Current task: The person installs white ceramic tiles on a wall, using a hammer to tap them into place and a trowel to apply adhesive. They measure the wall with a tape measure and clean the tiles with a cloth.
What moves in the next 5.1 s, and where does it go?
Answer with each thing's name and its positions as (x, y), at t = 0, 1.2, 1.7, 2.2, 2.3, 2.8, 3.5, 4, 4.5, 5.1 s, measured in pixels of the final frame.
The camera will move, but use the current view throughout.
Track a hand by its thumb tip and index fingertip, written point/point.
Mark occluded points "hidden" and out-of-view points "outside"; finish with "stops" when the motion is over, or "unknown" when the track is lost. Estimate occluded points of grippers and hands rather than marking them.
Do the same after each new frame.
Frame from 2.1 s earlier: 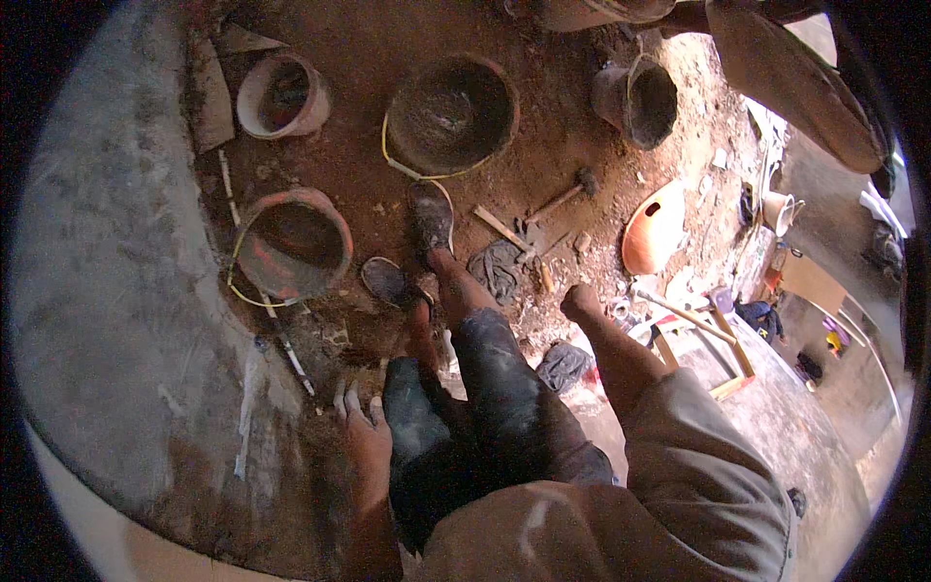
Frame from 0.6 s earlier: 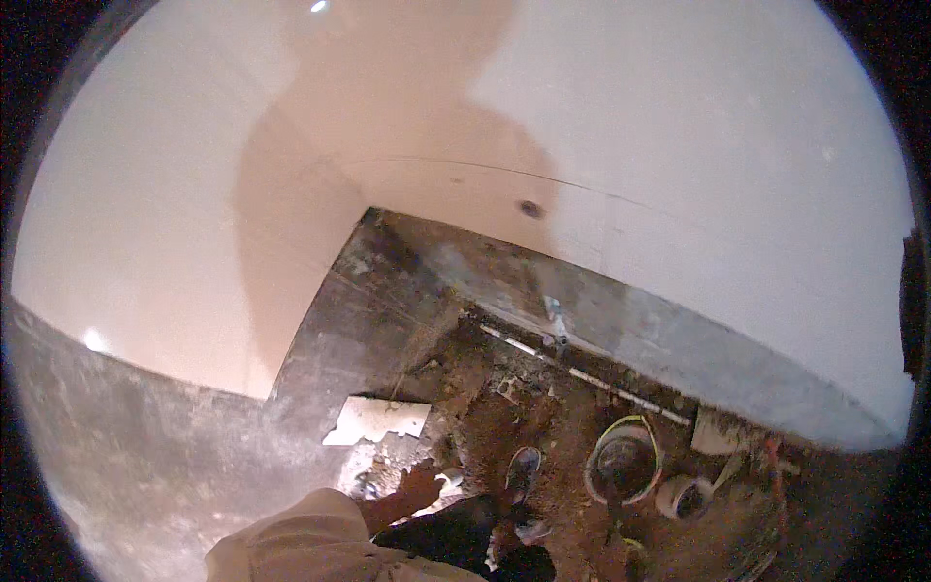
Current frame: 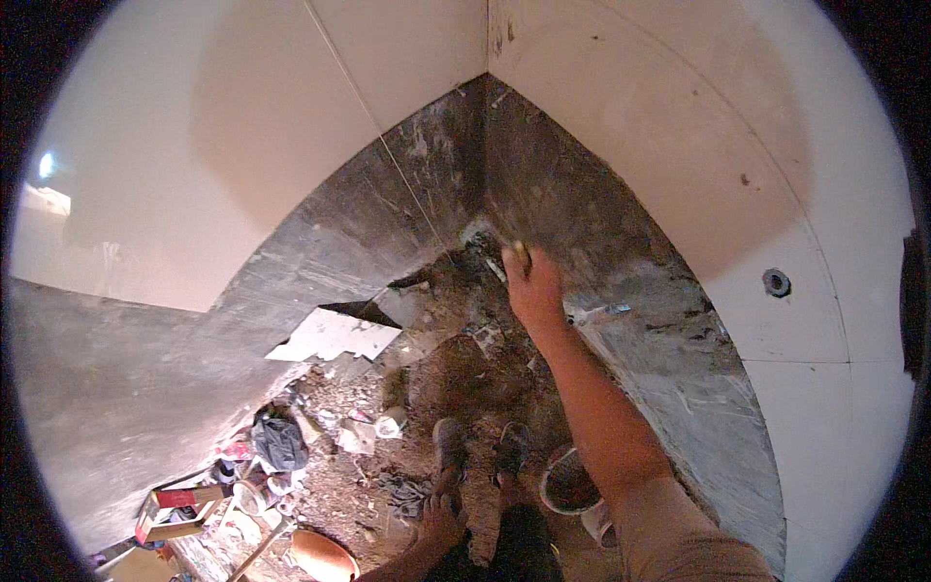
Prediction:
pointed trowel with yellow handle: (628, 189) (681, 274) (713, 318) (682, 327) (689, 333) (724, 387) (686, 347) (683, 354) (631, 375) (638, 293)
left hand: (466, 515)/(440, 496) (455, 520)/(424, 502) (456, 519)/(427, 501) (457, 519)/(428, 498) (456, 520)/(428, 498) (450, 518)/(423, 498) stops
right hand: (507, 252)/(522, 263) (679, 329)/(687, 330) (701, 377)/(711, 371) (648, 364)/(652, 358) (650, 364)/(655, 359) (672, 420)/(679, 419) (658, 381)/(664, 378) (659, 390)/(668, 383) (621, 415)/(630, 408) (625, 348)/(633, 353)

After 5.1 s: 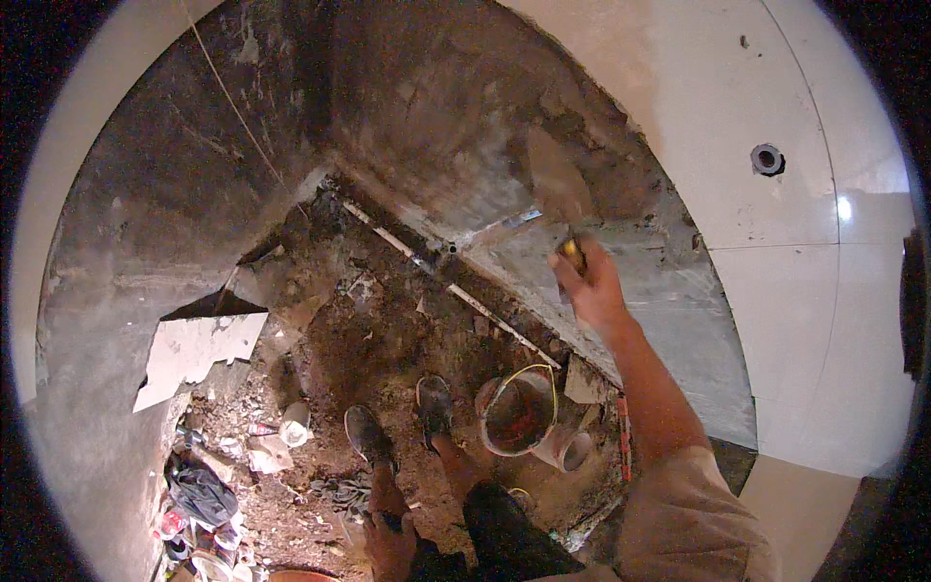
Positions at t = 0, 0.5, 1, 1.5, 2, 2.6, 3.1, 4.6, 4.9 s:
pointed trowel with yellow handle: (560, 194) (594, 165) (617, 179) (501, 88) (434, 31) (479, 48) (576, 140) (442, 304) (501, 132)
right hand: (558, 262)/(568, 266) (572, 225)/(580, 220) (612, 241)/(628, 222) (516, 159)/(532, 143) (406, 99)/(421, 101) (442, 112)/(449, 109) (533, 204)/(537, 198) (423, 337)/(437, 327) (476, 193)/(489, 192)

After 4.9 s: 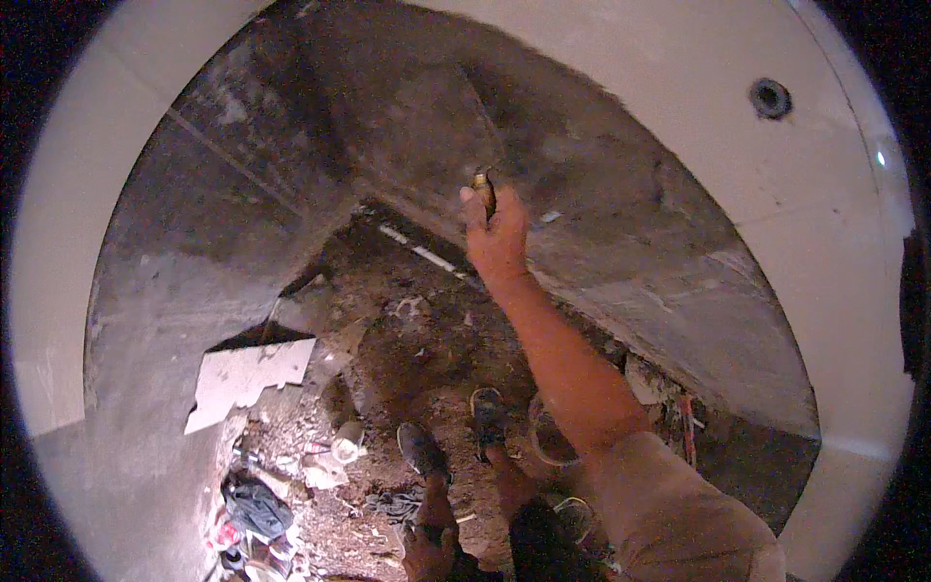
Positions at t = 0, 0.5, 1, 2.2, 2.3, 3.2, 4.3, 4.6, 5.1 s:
pointed trowel with yellow handle: (487, 134) (660, 250) (502, 313) (705, 281) (718, 291) (631, 220) (486, 108) (444, 77) (373, 43)
right hand: (473, 201)/(489, 197) (627, 293)/(633, 283) (515, 345)/(523, 338) (683, 321)/(680, 325) (687, 324)/(683, 329) (605, 262)/(614, 266) (467, 174)/(483, 179) (412, 141)/(429, 149) (358, 95)/(381, 98)

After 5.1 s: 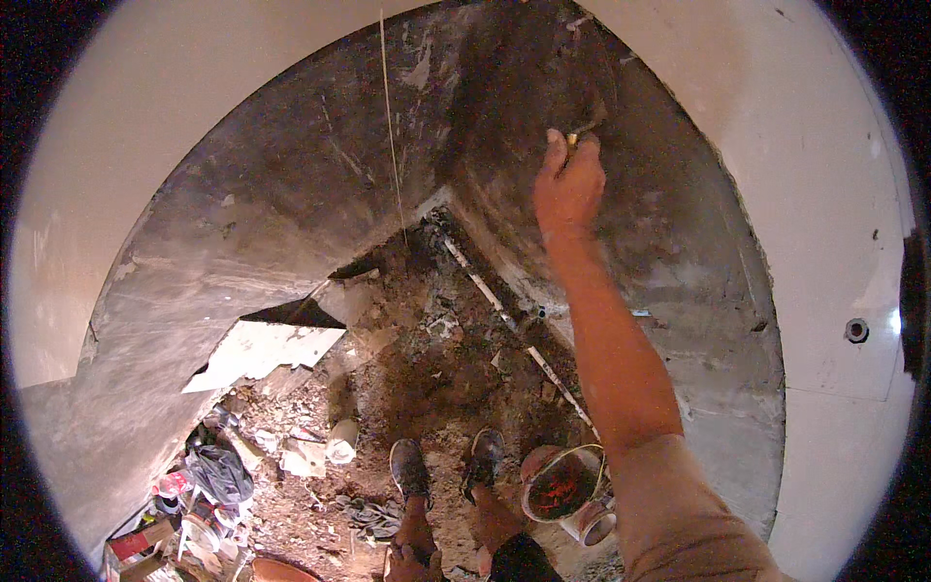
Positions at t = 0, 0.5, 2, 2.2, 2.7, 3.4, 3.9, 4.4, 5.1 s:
pointed trowel with yellow handle: (591, 90) (500, 261) (628, 172) (523, 185) (532, 103) (655, 216) (700, 294) (707, 354) (668, 357)
right hand: (553, 134)/(567, 146) (512, 257)/(525, 255) (587, 215)/(583, 225) (531, 225)/(540, 233) (530, 152)/(532, 168) (637, 267)/(624, 285) (682, 337)/(668, 351) (689, 386)/(676, 391) (639, 399)/(645, 392)

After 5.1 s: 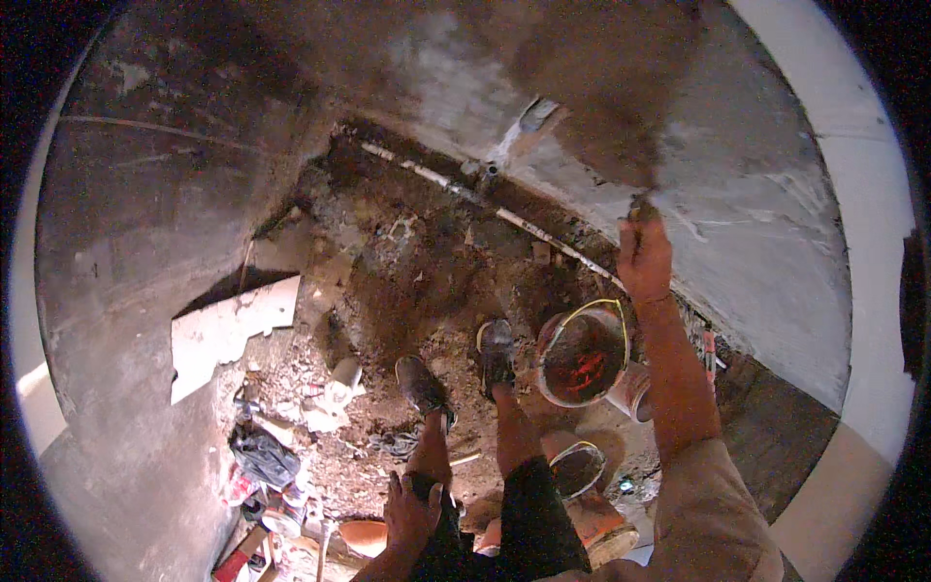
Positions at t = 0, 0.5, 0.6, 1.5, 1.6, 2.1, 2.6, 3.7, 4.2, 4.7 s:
pointed trowel with yellow handle: (637, 163) (421, 326) (420, 364) (430, 404) (428, 402) (426, 395) (436, 402) (201, 47) (212, 39) outside
left hand: (441, 488)/(403, 475) (442, 378)/(451, 369) (435, 349)/(454, 342) (446, 389)/(464, 392) (444, 389)/(458, 387) (451, 386)/(458, 380) (462, 394)/(466, 391) (401, 475)/(388, 465) (413, 479)/(401, 467) (420, 479)/(408, 465)
right hand: (618, 229)/(624, 219) (452, 343)/(457, 334) (449, 344)/(457, 342) (488, 170)/(499, 169) (485, 168)/(496, 167) (475, 171)/(484, 168) (483, 179)/(490, 176) (210, 74)/(201, 97) (213, 100)/(237, 101) (232, 24)/(251, 22)

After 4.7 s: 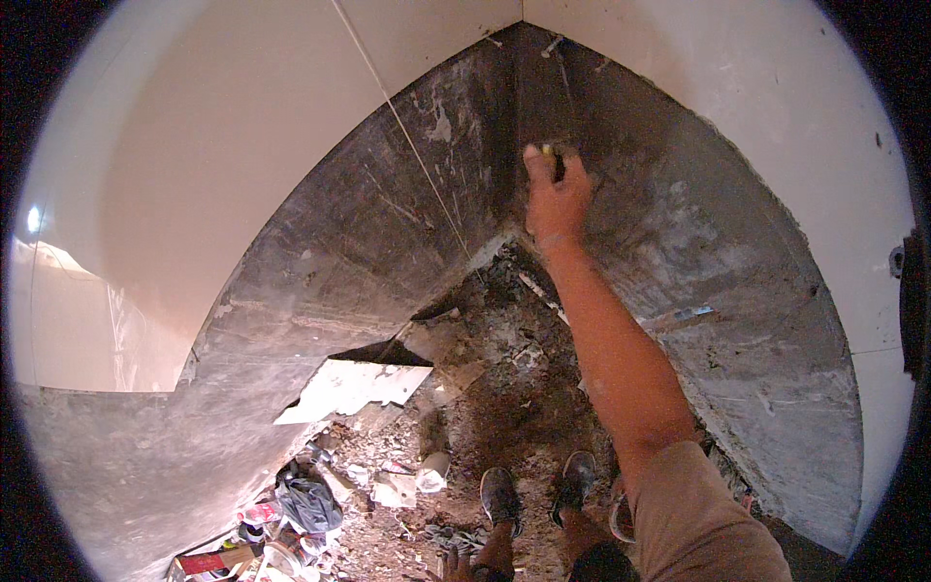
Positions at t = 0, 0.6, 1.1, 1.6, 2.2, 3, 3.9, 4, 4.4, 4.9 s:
pointed trowel with yellow handle: (561, 109) (617, 137) (710, 221) (773, 296) (801, 468) (884, 333) (897, 320) (899, 319) (878, 334) (887, 343)
left hand: (492, 572)/(482, 558) (492, 576)/(483, 560) (487, 578)/(480, 561) (474, 570)/(465, 558) (399, 555)/(389, 549) (351, 572)/(341, 573) (385, 576)/(378, 577) stops
right hand: (535, 151)/(543, 156) (588, 187)/(587, 192) (670, 274)/(668, 275) (724, 342)/(727, 339) (770, 525)/(774, 513) (877, 404)/(872, 401) (889, 405)/(882, 399) (890, 406)/(882, 399) (876, 411)/(872, 402) (879, 407)/(872, 398)

